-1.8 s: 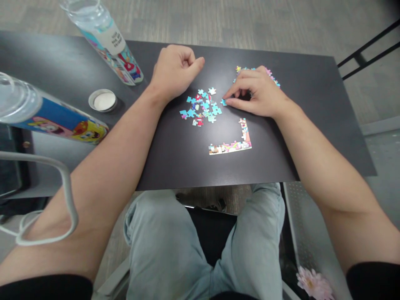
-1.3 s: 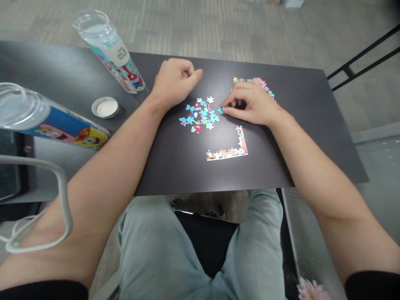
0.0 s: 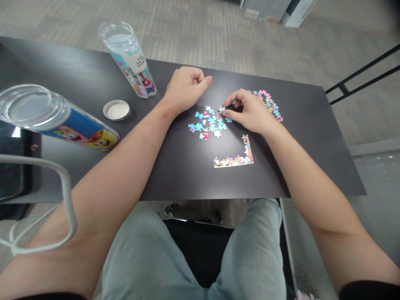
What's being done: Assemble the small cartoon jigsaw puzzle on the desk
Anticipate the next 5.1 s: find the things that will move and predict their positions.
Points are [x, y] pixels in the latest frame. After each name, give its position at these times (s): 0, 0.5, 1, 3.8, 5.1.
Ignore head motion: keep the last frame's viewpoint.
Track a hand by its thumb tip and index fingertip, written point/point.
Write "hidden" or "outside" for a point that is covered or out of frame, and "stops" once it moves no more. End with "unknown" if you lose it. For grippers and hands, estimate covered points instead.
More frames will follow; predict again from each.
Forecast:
pale blue edge puzzle piece: [221, 110] [212, 154] [210, 166] stops
left hand: [212, 80]/[197, 91] [207, 79]/[198, 89] [204, 78]/[196, 86] unknown
right hand: [220, 115]/[223, 109] [207, 154]/[207, 146] [208, 169]/[204, 161] [219, 164]/[216, 162] [220, 106]/[216, 102]

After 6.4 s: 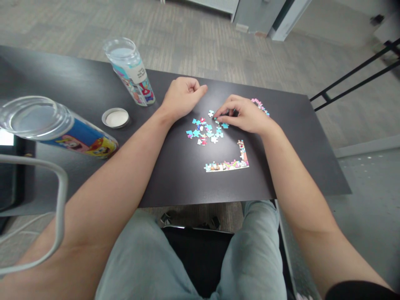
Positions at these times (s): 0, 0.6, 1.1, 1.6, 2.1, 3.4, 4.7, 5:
turquoise puzzle piece: [225, 126] [225, 126] [225, 126] [225, 126] [225, 116] [222, 120] [219, 115] [222, 122]
pale blue and pink puzzle piece: [216, 119] [215, 110] [216, 115] stops
right hand: [216, 121]/[214, 118] [214, 116]/[212, 111] [219, 118]/[216, 116] [221, 133]/[228, 125] [220, 127]/[221, 117] [218, 132]/[216, 116] [217, 127]/[217, 117] [216, 124]/[222, 118]

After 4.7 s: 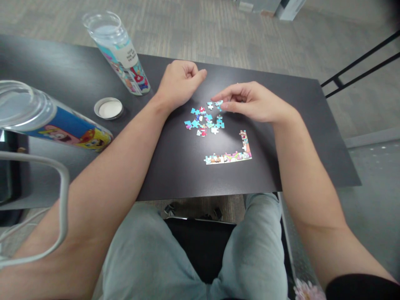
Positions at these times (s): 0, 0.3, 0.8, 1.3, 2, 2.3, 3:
turquoise puzzle piece: [219, 103] [222, 111] [225, 113] stops
red and white puzzle piece: [201, 133] [201, 133] [201, 133] [201, 133] [200, 135] [201, 136] [201, 145]
right hand: [217, 116]/[217, 106] [217, 113]/[223, 107] [219, 112]/[224, 103] [217, 110]/[221, 107] [199, 139]/[197, 134] [201, 137]/[198, 136] [201, 152]/[203, 144]

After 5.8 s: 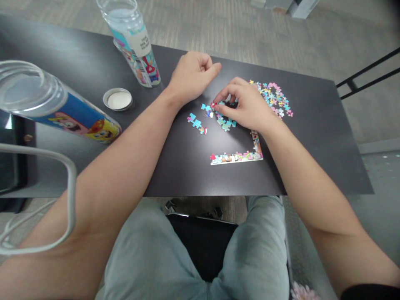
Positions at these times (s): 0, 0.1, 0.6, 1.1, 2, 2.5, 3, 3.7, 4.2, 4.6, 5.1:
left hand: [227, 68]/[206, 80] [228, 67]/[206, 79] [226, 69]/[206, 79] [231, 68]/[219, 81] [229, 67]/[207, 79] stops
right hand: [212, 111]/[211, 107] [214, 108]/[214, 104] [211, 113]/[211, 108] [236, 101]/[238, 93] [213, 114]/[214, 110] [203, 135]/[203, 131] [236, 99]/[238, 101] [233, 114]/[237, 105] [227, 115]/[230, 106] [231, 113]/[239, 106] [228, 117]/[236, 111]

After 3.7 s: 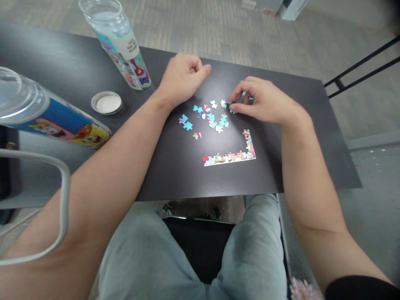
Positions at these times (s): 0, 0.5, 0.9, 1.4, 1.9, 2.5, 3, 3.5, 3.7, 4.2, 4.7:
turquoise puzzle piece: [233, 111] [233, 111] [234, 112] [230, 115] [226, 118] hidden hidden hidden hidden hidden hidden
dark blue and white puzzle piece: [202, 116] [202, 116] [202, 116] [202, 116] [202, 116] [201, 116] [202, 115] [198, 126] [197, 125] [200, 130] [201, 163]
left hand: [217, 72]/[197, 82] [218, 69]/[198, 81] [212, 70]/[196, 81] [209, 68]/[197, 80] [213, 69]/[197, 81] [212, 71]/[196, 81] [213, 71]/[196, 82] [209, 69]/[196, 81] stops
right hand: [225, 115]/[229, 106] [219, 116]/[223, 108] [223, 114]/[231, 107] [220, 118]/[229, 112] [218, 122]/[225, 115] [202, 123]/[203, 118] [202, 121]/[203, 116] [201, 130]/[201, 127] [195, 131]/[197, 124] [196, 139]/[203, 131] [201, 164]/[196, 165]

